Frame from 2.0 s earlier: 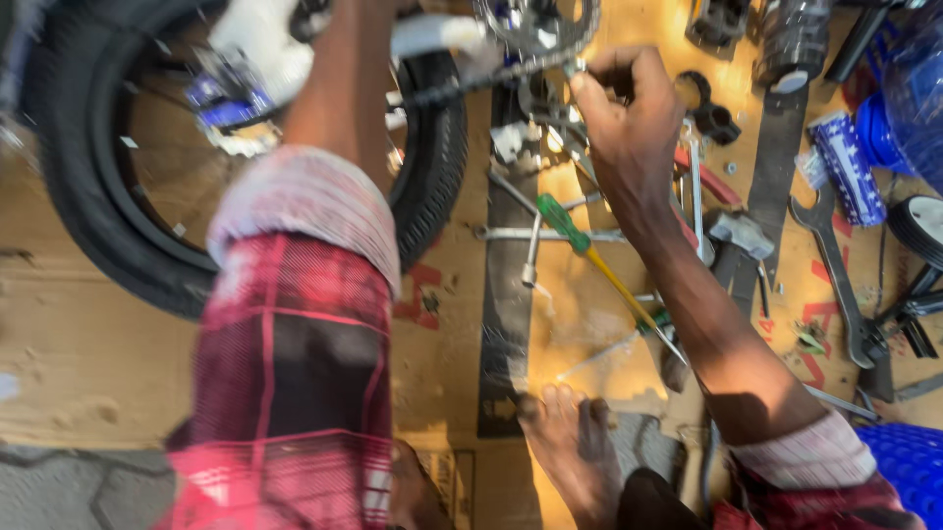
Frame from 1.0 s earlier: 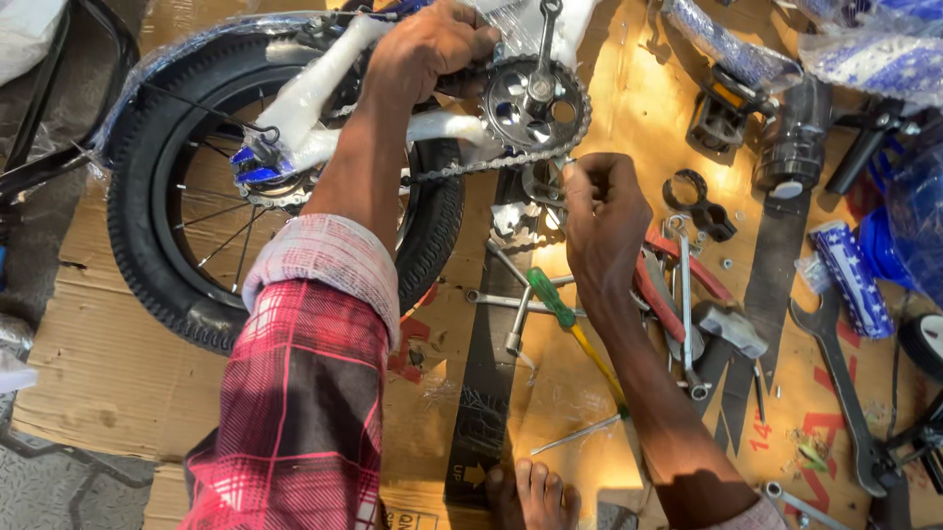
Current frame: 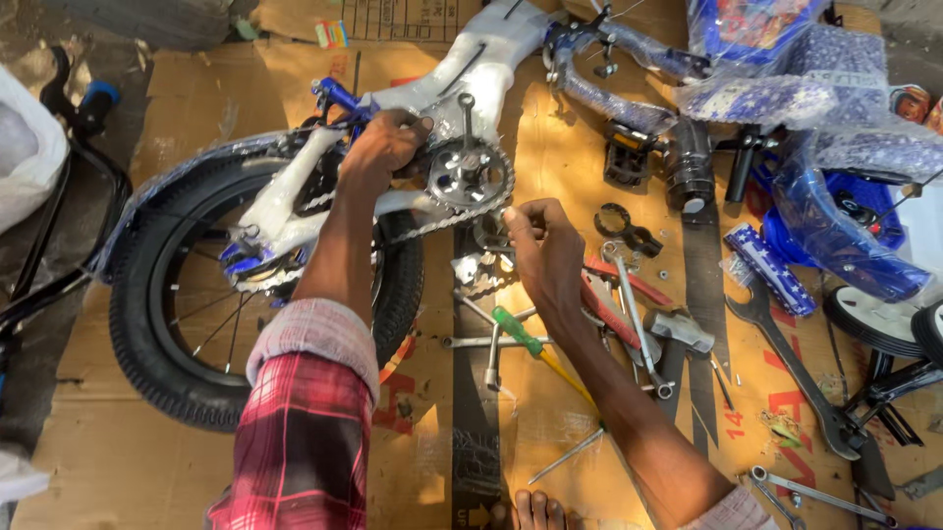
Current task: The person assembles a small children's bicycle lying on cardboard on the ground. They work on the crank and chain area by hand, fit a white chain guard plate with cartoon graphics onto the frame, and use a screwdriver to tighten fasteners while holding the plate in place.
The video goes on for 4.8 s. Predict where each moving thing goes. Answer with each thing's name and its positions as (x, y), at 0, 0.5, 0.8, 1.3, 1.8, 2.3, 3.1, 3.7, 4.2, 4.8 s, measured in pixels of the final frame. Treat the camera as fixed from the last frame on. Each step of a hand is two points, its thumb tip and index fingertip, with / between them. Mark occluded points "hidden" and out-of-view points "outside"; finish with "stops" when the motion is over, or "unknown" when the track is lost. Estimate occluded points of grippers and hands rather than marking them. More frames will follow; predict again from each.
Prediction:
left hand: (431, 123)/(424, 139) (429, 121)/(426, 135) (434, 116)/(430, 134) (435, 116)/(426, 142) (436, 112)/(429, 130) (434, 114)/(431, 132) (434, 109)/(428, 130) (439, 103)/(424, 131) (440, 105)/(430, 121) (437, 108)/(426, 116)
right hand: (510, 216)/(517, 218) (501, 209)/(508, 211) (502, 211)/(511, 211) (500, 213)/(508, 215) (498, 210)/(507, 213) (501, 208)/(505, 216) (500, 209)/(507, 211) (493, 220)/(498, 221) (478, 261)/(484, 263) (477, 264)/(485, 266)

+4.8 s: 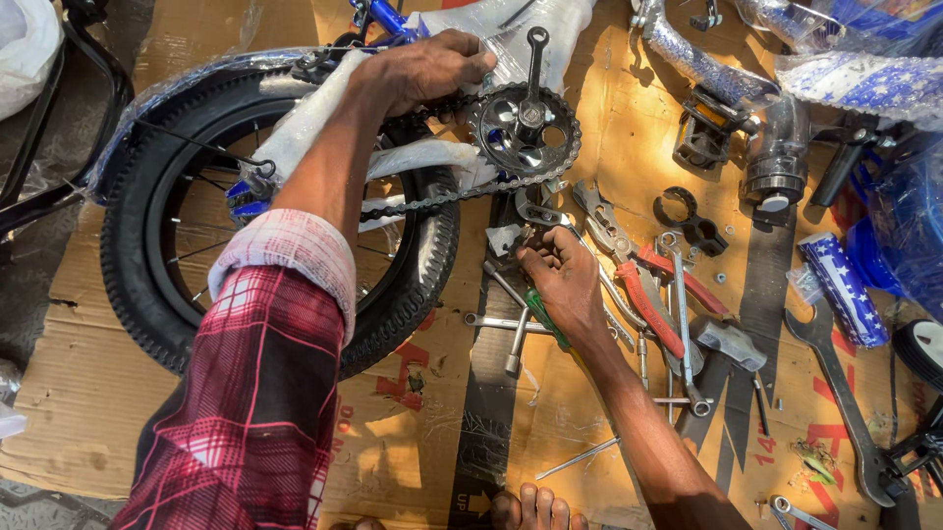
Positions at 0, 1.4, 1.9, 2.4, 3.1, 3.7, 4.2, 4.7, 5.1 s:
left hand: (498, 56)/(480, 64) (487, 76)/(484, 83) unknown
right hand: (521, 254)/(529, 256) (534, 494)/(517, 498) (533, 493)/(507, 487) (550, 487)/(505, 462) (553, 243)/(537, 251) (534, 277)/(525, 285) (619, 222)/(587, 229) (743, 341)/(740, 327) (693, 407)/(702, 396)

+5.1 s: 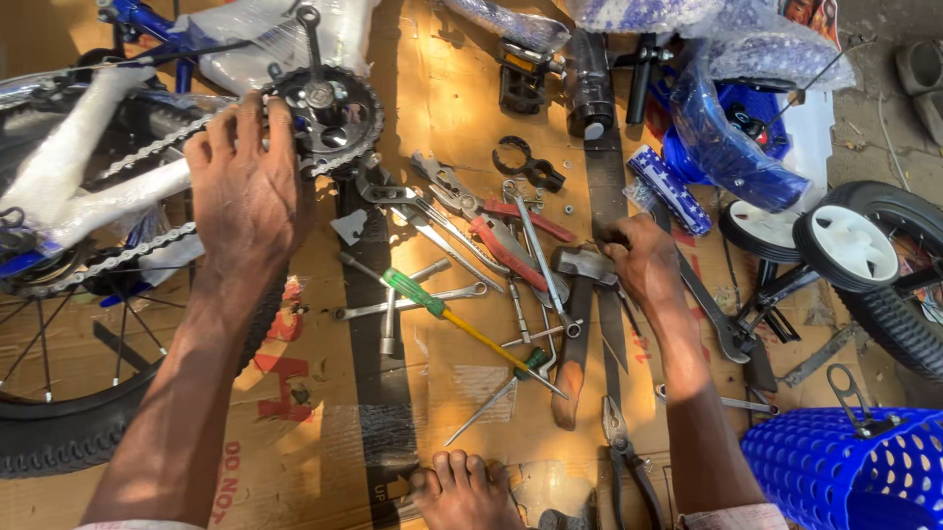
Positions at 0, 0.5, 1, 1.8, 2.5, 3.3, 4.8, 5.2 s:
white chain guard with cartoon graphics: hidden hidden hidden (425, 84) (237, 226) (152, 222) (209, 204) (208, 202)
left hand: (284, 155)/(266, 104) (288, 152)/(277, 114) (279, 139)/(262, 85) (287, 131)/(267, 100) (247, 112)/(213, 129) (254, 261)/(241, 130) (306, 226)/(301, 121) (303, 223)/(300, 128)
right hand: (531, 311)/(538, 299) (429, 469)/(449, 469) (428, 463)/(435, 440) (514, 125)/(490, 124) (247, 317)/(241, 311) (580, 244)/(579, 231) (386, 166)/(388, 159) (380, 162)/(382, 153)

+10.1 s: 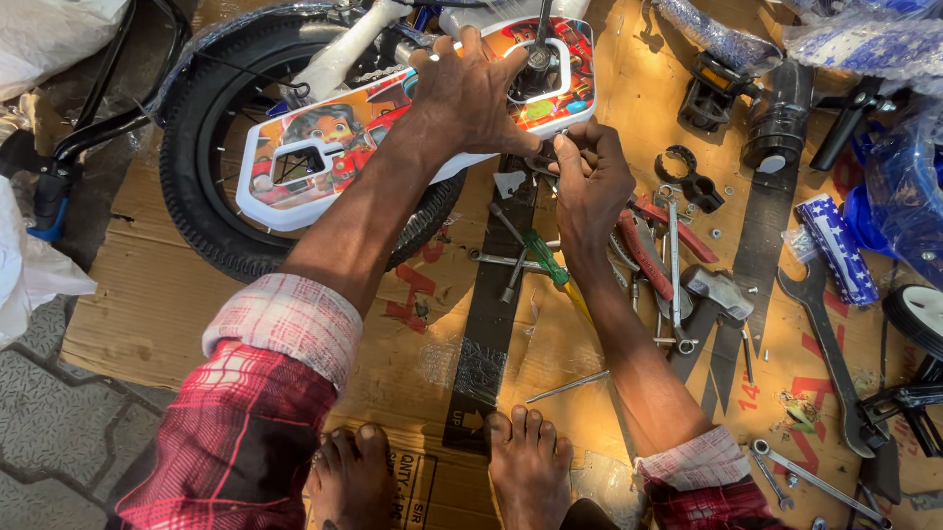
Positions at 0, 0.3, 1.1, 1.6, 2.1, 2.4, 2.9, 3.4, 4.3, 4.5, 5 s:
left hand: (535, 153)/(514, 67) (530, 146)/(509, 73) (535, 146)/(507, 75) (532, 145)/(510, 76) (528, 142)/(511, 66) (526, 141)/(511, 70) (532, 148)/(514, 61) (530, 145)/(512, 60) (540, 136)/(499, 64) (552, 135)/(502, 57) (544, 142)/(512, 56)

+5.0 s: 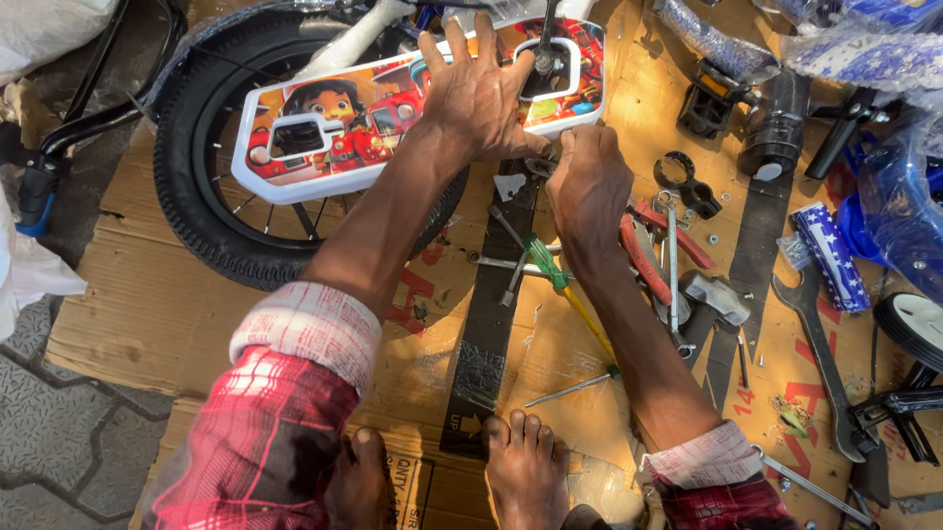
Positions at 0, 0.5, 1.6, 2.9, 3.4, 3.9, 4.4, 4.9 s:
white chain guard with cartoon graphics: (418, 109) (422, 106) (418, 108) (434, 97) (419, 94) (405, 84) (414, 96) (416, 84)
left hand: (552, 146)/(521, 59) (551, 143)/(524, 57) (540, 144)/(513, 82) (256, 83)/(261, 91) (250, 75)/(222, 43) (223, 55)/(233, 48) (266, 60)/(270, 59) (253, 53)/(269, 55)
right hand: (568, 130)/(578, 139) (568, 137)/(577, 142) (569, 130)/(561, 145) (567, 132)/(569, 143) (432, 173)/(451, 85) (412, 132)/(382, 96) (411, 115)/(378, 80) (390, 102)/(332, 55)

